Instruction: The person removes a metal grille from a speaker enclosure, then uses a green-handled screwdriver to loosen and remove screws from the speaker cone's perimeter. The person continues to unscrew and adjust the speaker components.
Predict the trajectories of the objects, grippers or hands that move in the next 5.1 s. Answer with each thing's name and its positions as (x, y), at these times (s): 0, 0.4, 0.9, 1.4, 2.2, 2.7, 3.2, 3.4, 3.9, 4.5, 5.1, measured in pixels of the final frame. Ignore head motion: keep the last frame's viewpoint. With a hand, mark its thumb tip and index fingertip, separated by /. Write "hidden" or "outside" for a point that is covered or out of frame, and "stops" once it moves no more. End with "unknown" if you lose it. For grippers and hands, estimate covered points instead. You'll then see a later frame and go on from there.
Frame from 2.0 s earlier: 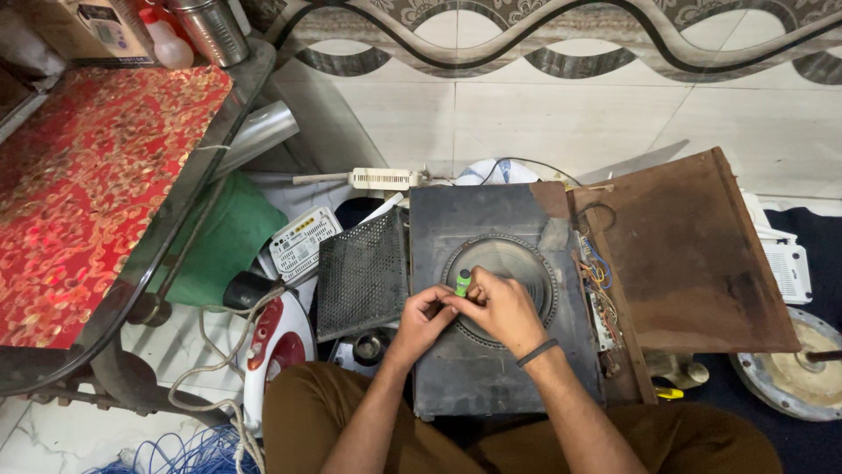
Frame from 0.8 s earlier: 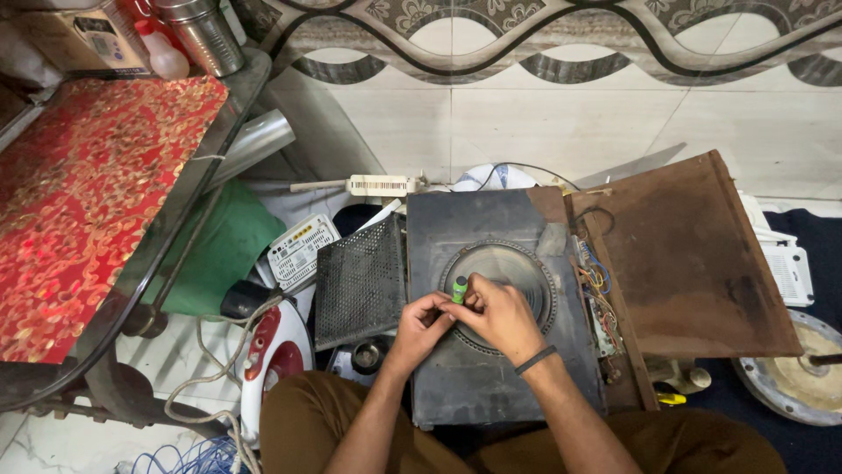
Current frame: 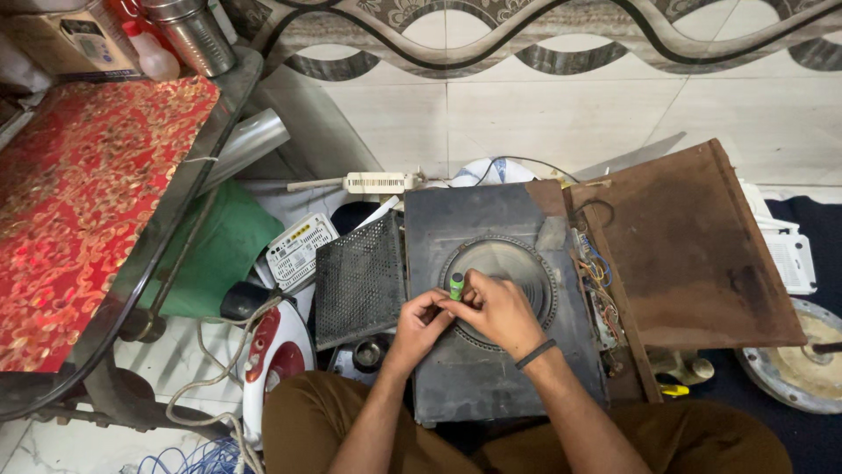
green-handled screwdriver: (455, 291) (454, 293) (451, 300) (457, 305) (451, 304) (459, 298) (458, 300) (456, 303) (465, 304) (496, 292) (484, 304)
left hand: (453, 313)/(453, 307) (452, 312)/(452, 306) (450, 317)/(454, 305) (449, 318)/(454, 308) (450, 321)/(455, 307) (451, 317)/(455, 303) (458, 322)/(458, 303) (446, 309)/(455, 298) (445, 301)/(456, 291) (450, 301)/(457, 287) (443, 306)/(455, 296)
right hand: (445, 303)/(472, 296) (445, 304)/(469, 298) (446, 313)/(468, 310) (444, 318)/(454, 291) (448, 315)/(449, 297) (461, 309)/(452, 282) (458, 312)/(449, 282) (459, 311)/(450, 282) (462, 314)/(455, 276) (501, 283)/(502, 266) (478, 309)/(484, 294)

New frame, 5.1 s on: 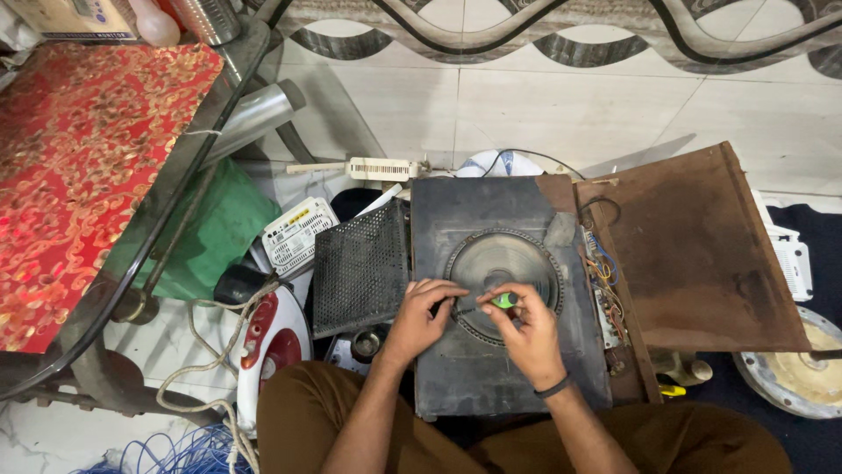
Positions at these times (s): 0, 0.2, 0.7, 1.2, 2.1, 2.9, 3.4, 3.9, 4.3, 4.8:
green-handled screwdriver: (495, 303) (494, 302) (482, 307) (477, 306) (471, 300) (471, 304) (475, 305) (470, 303) stops
left hand: (452, 304)/(464, 293) (449, 305)/(463, 295) (445, 316)/(465, 308) (463, 321)/(466, 310) (459, 314)/(463, 305) (466, 319)/(459, 310) (467, 319)/(463, 310) (461, 316)/(462, 303) stops
right hand: (488, 308)/(495, 292) (487, 306)/(494, 291) (473, 311)/(479, 294) (467, 311)/(471, 295) (466, 309)/(457, 269) (468, 315)/(462, 276) (470, 316)/(470, 281) (478, 312)/(470, 279) (483, 305)/(471, 268) (473, 312)/(468, 273)

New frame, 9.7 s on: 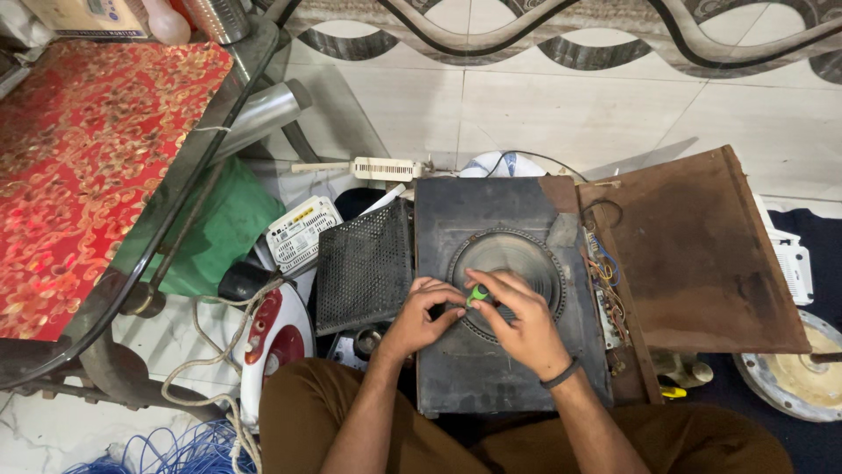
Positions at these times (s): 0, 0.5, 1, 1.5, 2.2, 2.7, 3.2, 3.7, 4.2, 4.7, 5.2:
green-handled screwdriver: (475, 295) (479, 299) (477, 298) (480, 298) (515, 297) (505, 306) (512, 307) (513, 317) (512, 316) (514, 304) (504, 287)
left hand: (466, 317)/(468, 306) (466, 318)/(467, 307) (467, 316)/(466, 306) (467, 316)/(466, 305) (450, 311)/(462, 302) (449, 311)/(461, 305) (449, 314)/(460, 305) (446, 309)/(460, 307) (444, 306)/(459, 307) (446, 310)/(459, 308) (448, 318)/(459, 311)
right hand: (475, 305)/(470, 271) (474, 308)/(477, 277) (473, 309)/(475, 285) (474, 305)/(475, 283) (526, 297)/(539, 273) (513, 306)/(524, 287) (536, 302)/(548, 289) (498, 316)/(498, 310) (498, 312)/(497, 309) (499, 298)/(494, 299) (492, 282)/(488, 297)

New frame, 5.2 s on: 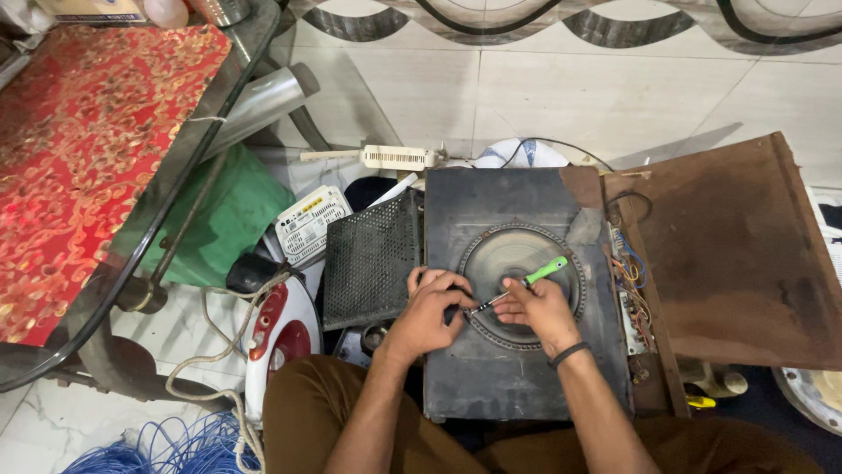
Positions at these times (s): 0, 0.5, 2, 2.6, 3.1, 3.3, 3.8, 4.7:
green-handled screwdriver: (521, 284) (518, 285) (516, 281) (522, 280) (548, 286) (550, 285) (555, 283) (558, 285)
left hand: (460, 318)/(471, 311) (461, 326)/(471, 310) (465, 326)/(475, 298) (466, 325)/(472, 302) (464, 318)/(468, 309) (468, 317)/(468, 309) (472, 302)/(470, 301) (470, 298)/(474, 295)
right hand: (508, 280)/(503, 295) (508, 278)/(502, 294) (506, 276)/(501, 289) (515, 272)/(510, 286) (541, 283)/(535, 280) (544, 282)/(536, 282) (553, 280)/(542, 278) (558, 278)/(546, 277)

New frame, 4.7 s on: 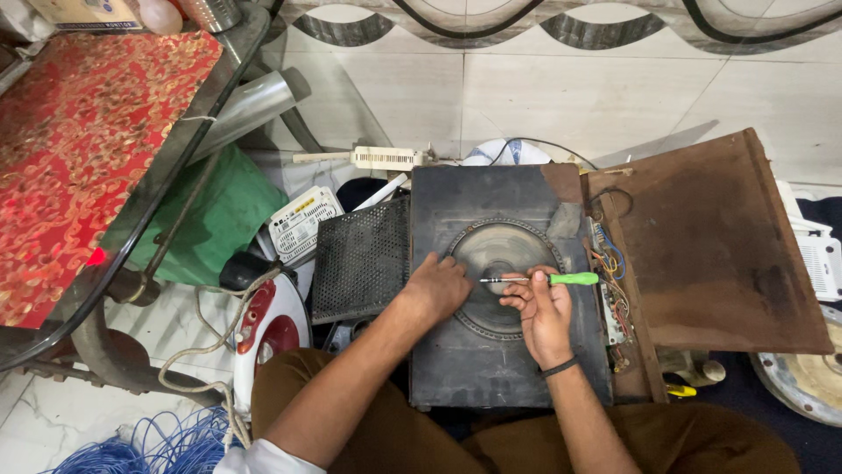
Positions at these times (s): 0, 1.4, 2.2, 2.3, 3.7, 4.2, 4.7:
green-handled screwdriver: (541, 279) (543, 280) (542, 281) (542, 279) (520, 244) (493, 274) (487, 297)
left hand: (457, 294)/(462, 292) (458, 300)/(464, 293) (457, 303)/(465, 292) (461, 300)/(464, 290) (456, 256)/(459, 246) (467, 274)/(474, 265) (461, 294)/(472, 283)
right hand: (541, 273)/(530, 272) (543, 274)/(531, 274) (545, 274)/(532, 274) (544, 274)/(531, 273) (508, 242)/(507, 239) (475, 289)/(476, 277) (466, 305)/(476, 292)

